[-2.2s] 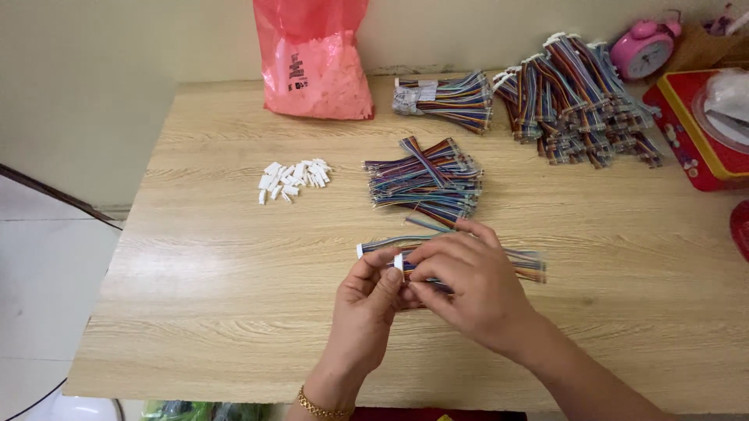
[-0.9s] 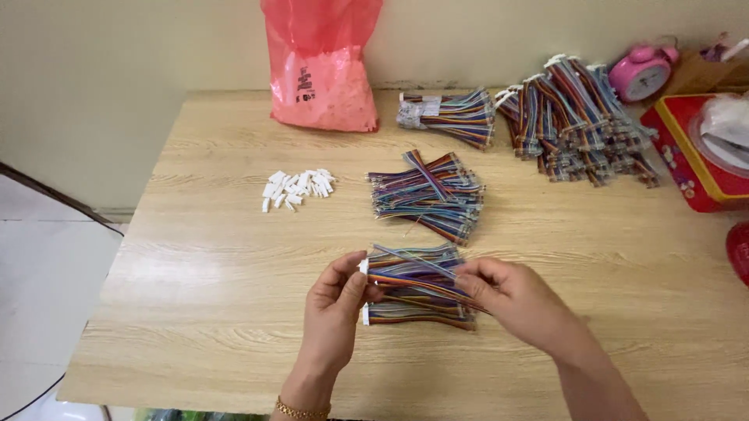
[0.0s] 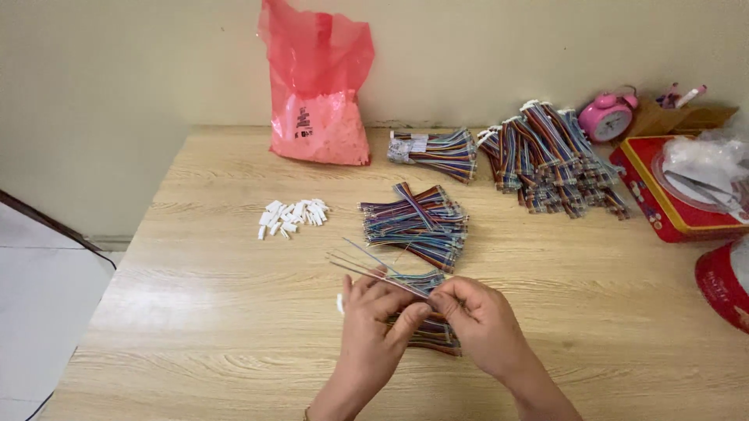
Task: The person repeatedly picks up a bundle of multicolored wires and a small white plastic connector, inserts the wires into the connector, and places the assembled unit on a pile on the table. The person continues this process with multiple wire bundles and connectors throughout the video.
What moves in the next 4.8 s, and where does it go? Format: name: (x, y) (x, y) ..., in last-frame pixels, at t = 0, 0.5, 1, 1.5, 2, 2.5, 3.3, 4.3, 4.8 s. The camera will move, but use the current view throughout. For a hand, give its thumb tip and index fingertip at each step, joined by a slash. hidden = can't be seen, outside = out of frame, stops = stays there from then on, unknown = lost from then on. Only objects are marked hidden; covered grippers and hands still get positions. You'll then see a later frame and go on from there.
multicolored wire bundle: (392, 281) (384, 280) (404, 296) (420, 306) (417, 311) (414, 315) (413, 313) (433, 327) (436, 324)
left hand: (425, 307)/(420, 298) (420, 298)/(426, 299) (389, 282)/(399, 289) (393, 290)/(398, 304) (394, 298)/(405, 294) (396, 300)/(405, 305) (388, 299)/(398, 298) (382, 312)/(395, 312) (386, 312)/(398, 315)
right hand: (435, 297)/(435, 302) (433, 298)/(435, 303) (455, 299)/(456, 306) (442, 294)/(438, 280) (422, 304)/(423, 310) (422, 310)/(427, 316) (416, 305)/(418, 312) (409, 323)/(421, 329) (413, 321)/(426, 327)

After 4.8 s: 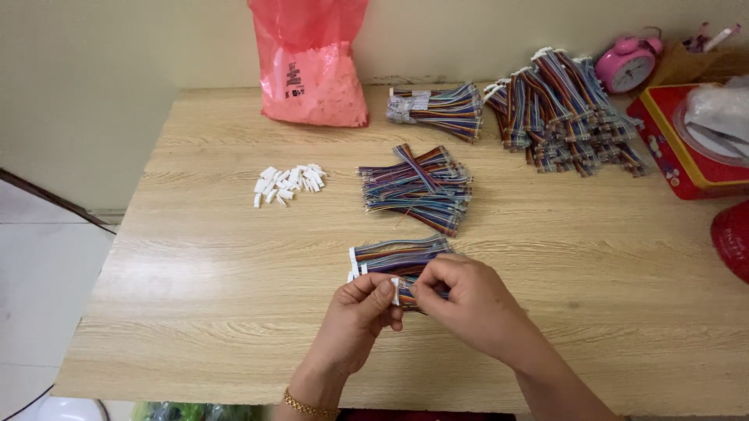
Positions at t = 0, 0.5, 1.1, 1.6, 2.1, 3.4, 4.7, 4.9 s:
multicolored wire bundle: (439, 295) (445, 295) (453, 299) (457, 300) (419, 278) hidden hidden hidden
small white plastic connector: (396, 290) (397, 289) (400, 292) (401, 294) (375, 274) hidden hidden hidden
multicolored wire bundle: (417, 168) (417, 168) (417, 168) (417, 168) (417, 168) (417, 210) (366, 247) (372, 244)
left hand: (388, 283)/(400, 286) (390, 284)/(402, 285) (395, 288)/(405, 288) (401, 292)/(408, 295) (376, 278)/(380, 279) (385, 216)/(383, 196) (407, 263)/(419, 264) (404, 260)/(420, 262)
right hand: (415, 292)/(428, 297) (417, 291)/(430, 296) (416, 292)/(427, 291) (413, 294)/(424, 294) (411, 236)/(416, 237) (426, 229)/(439, 193) (432, 263)/(422, 264) (438, 262)/(429, 266)

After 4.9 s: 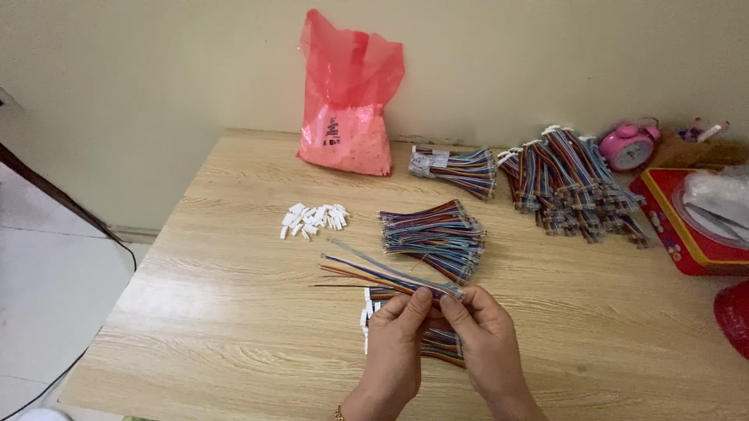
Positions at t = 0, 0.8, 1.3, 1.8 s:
multicolored wire bundle: (392, 276) (436, 282) (426, 297) (437, 293)
left hand: (423, 292)/(436, 296) (382, 274)/(390, 275) (416, 293)/(422, 305) (425, 302)/(432, 307)
right hand: (452, 298)/(443, 301) (491, 301)/(481, 310) (432, 307)/(434, 284) (431, 311)/(425, 312)

